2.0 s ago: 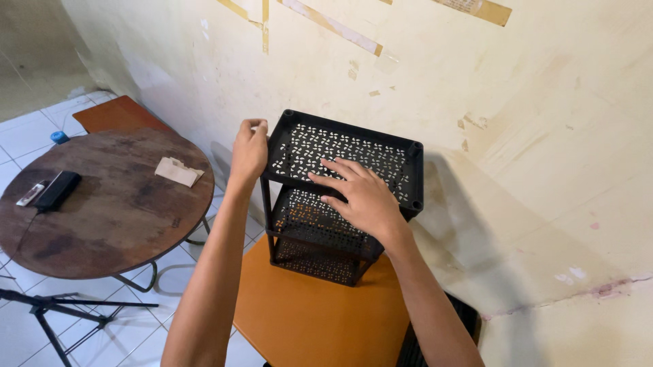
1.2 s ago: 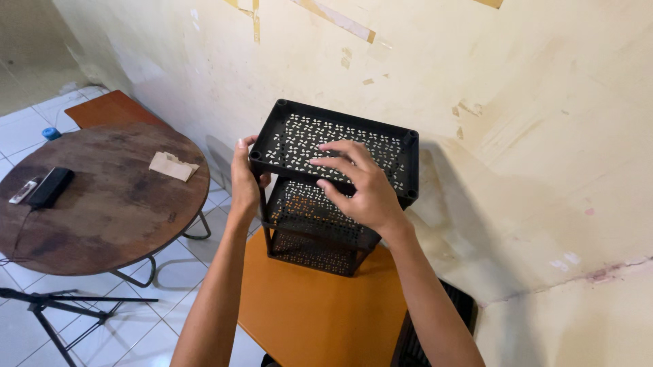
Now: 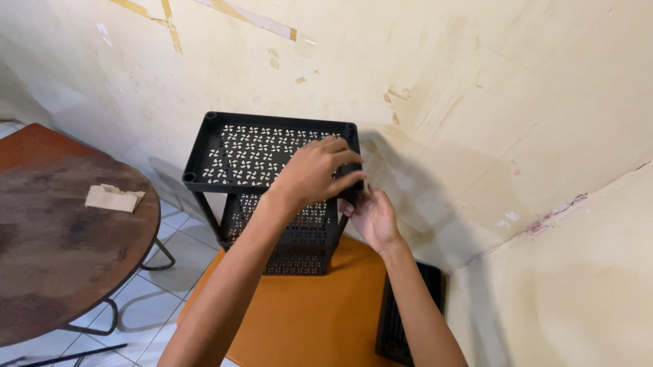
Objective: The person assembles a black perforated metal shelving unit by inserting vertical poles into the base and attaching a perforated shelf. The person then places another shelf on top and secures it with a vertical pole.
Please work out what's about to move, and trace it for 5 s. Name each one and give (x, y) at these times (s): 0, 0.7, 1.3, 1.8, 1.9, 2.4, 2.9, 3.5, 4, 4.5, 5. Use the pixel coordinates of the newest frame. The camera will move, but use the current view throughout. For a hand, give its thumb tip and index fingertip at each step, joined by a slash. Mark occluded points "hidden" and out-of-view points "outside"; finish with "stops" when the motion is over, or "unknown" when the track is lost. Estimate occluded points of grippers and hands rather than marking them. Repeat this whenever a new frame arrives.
left hand: (361, 174)/(358, 159) (348, 202)/(359, 181) (348, 199)/(358, 180) (349, 199)/(357, 181) (350, 200)/(357, 182) (394, 142)/(385, 127) (361, 142)/(350, 126) (291, 140)/(287, 112) (239, 95)/(246, 92) (235, 101)/(230, 107) (230, 105)/(227, 110)
right hand: (374, 185)/(350, 187) (357, 191)/(336, 189) (355, 195)/(336, 193) (355, 195)/(336, 193) (358, 196)/(339, 194) (352, 208)/(333, 214) (378, 168)/(369, 156) (310, 145)/(331, 114) (324, 123)/(340, 100) (320, 111)/(316, 126) (341, 69)/(333, 90)

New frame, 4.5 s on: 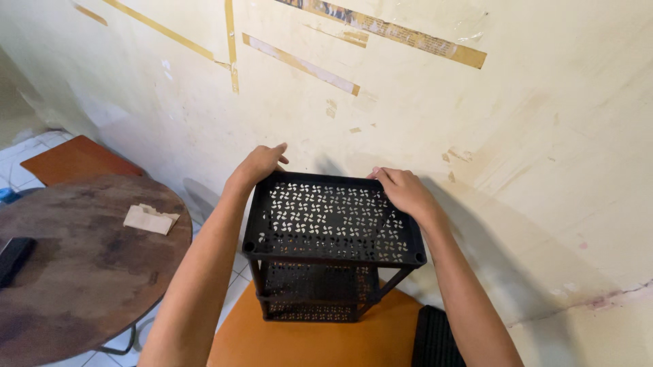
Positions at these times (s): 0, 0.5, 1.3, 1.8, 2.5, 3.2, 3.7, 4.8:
black perforated shelving unit: (326, 243) (328, 248) (326, 248) (326, 248) (325, 256) (334, 255) (344, 259) (343, 253)
left hand: (289, 150)/(281, 154) (284, 154)/(279, 157) (290, 144)/(286, 146) (279, 159)/(278, 163) (263, 179)/(273, 173) (281, 172)/(264, 156) (322, 199)/(290, 170) (291, 208)/(281, 173)
right hand: (378, 169)/(370, 181) (404, 131)/(390, 147) (369, 159)/(365, 179) (389, 170)/(372, 168) (401, 189)/(386, 190) (364, 233)/(379, 194) (375, 224)/(386, 186) (417, 181)/(399, 181)

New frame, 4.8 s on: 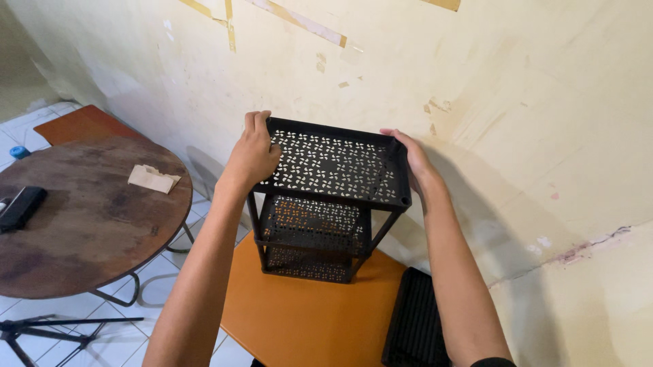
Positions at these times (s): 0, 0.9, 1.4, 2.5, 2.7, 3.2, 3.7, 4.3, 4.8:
left hand: (275, 144)/(267, 111) (271, 117)/(277, 134) (290, 130)/(285, 100) (324, 146)/(316, 118) (310, 133)/(308, 115) (283, 133)/(261, 114) (267, 113)/(271, 126) (260, 117)/(267, 126) (269, 117)/(272, 111)
right hand: (397, 133)/(381, 135) (385, 130)/(376, 133) (381, 142)/(378, 136) (364, 146)/(374, 133) (356, 160)/(375, 137) (350, 169)/(372, 140) (383, 134)/(374, 132) (394, 141)/(378, 155) (399, 145)/(384, 156)

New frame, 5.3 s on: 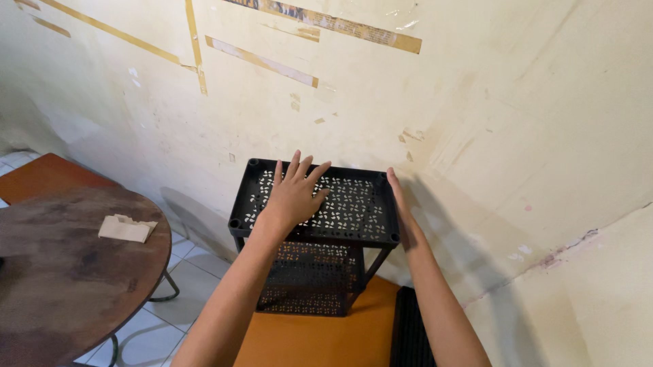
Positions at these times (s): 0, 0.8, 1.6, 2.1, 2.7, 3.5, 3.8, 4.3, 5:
left hand: (328, 192)/(327, 161) (325, 190)/(326, 162) (324, 186)/(325, 160) (276, 159)/(262, 134) (246, 157)/(250, 168) (248, 160)/(259, 175) (248, 159)/(252, 162) (250, 142)/(243, 131) (264, 179)/(246, 156)
right hand: (389, 175)/(369, 186) (377, 203)/(373, 195) (365, 172)/(371, 160) (347, 188)/(362, 158) (365, 167)/(359, 166) (377, 168)/(365, 184) (369, 173)/(371, 164) (341, 199)/(360, 170) (340, 200)/(358, 168)

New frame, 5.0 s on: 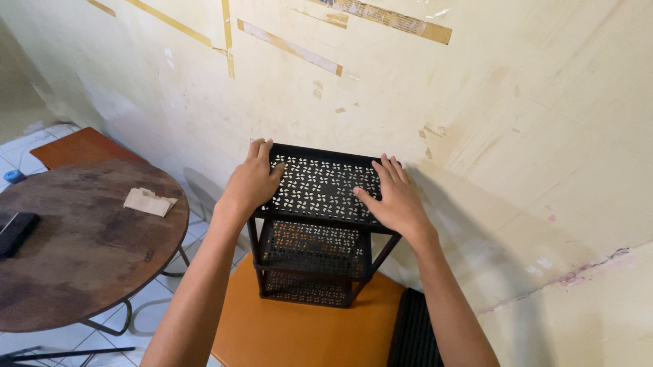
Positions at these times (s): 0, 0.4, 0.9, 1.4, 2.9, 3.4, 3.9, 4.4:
left hand: (282, 164)/(266, 140) (286, 131)/(271, 141) (298, 131)/(281, 137) (294, 167)/(274, 144) (268, 145)/(280, 148) (266, 144)/(273, 157) (261, 139)/(268, 150) (265, 136)/(269, 146)
right hand: (355, 192)/(377, 162) (364, 189)/(379, 160) (363, 188)/(381, 158) (366, 184)/(382, 157) (397, 165)/(384, 165) (395, 166)/(382, 180) (386, 159)/(375, 171) (389, 163)/(375, 177)

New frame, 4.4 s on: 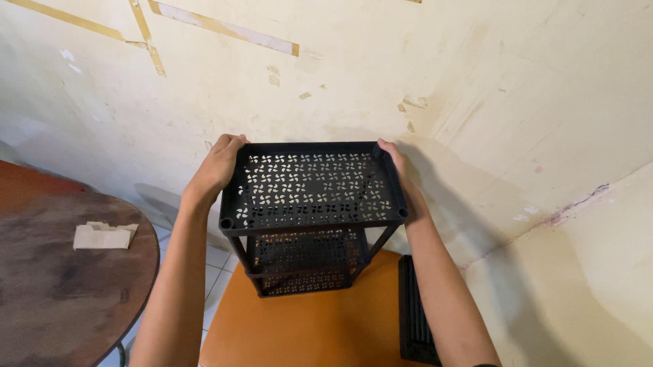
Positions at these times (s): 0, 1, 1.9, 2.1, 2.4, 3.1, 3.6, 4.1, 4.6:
left hand: (239, 138)/(245, 147) (244, 126)/(236, 114) (269, 157)/(252, 143) (265, 111)/(254, 119) (269, 114)/(256, 144) (276, 123)/(260, 141) (271, 125)/(259, 131) (285, 105)/(287, 97) (281, 156)/(259, 149)
right hand: (379, 140)/(367, 157) (346, 169)/(373, 134) (368, 119)/(362, 113) (352, 140)/(353, 139) (351, 145)/(357, 149) (336, 122)/(338, 144) (363, 144)/(369, 133) (354, 156)/(365, 131) (370, 144)/(369, 130)

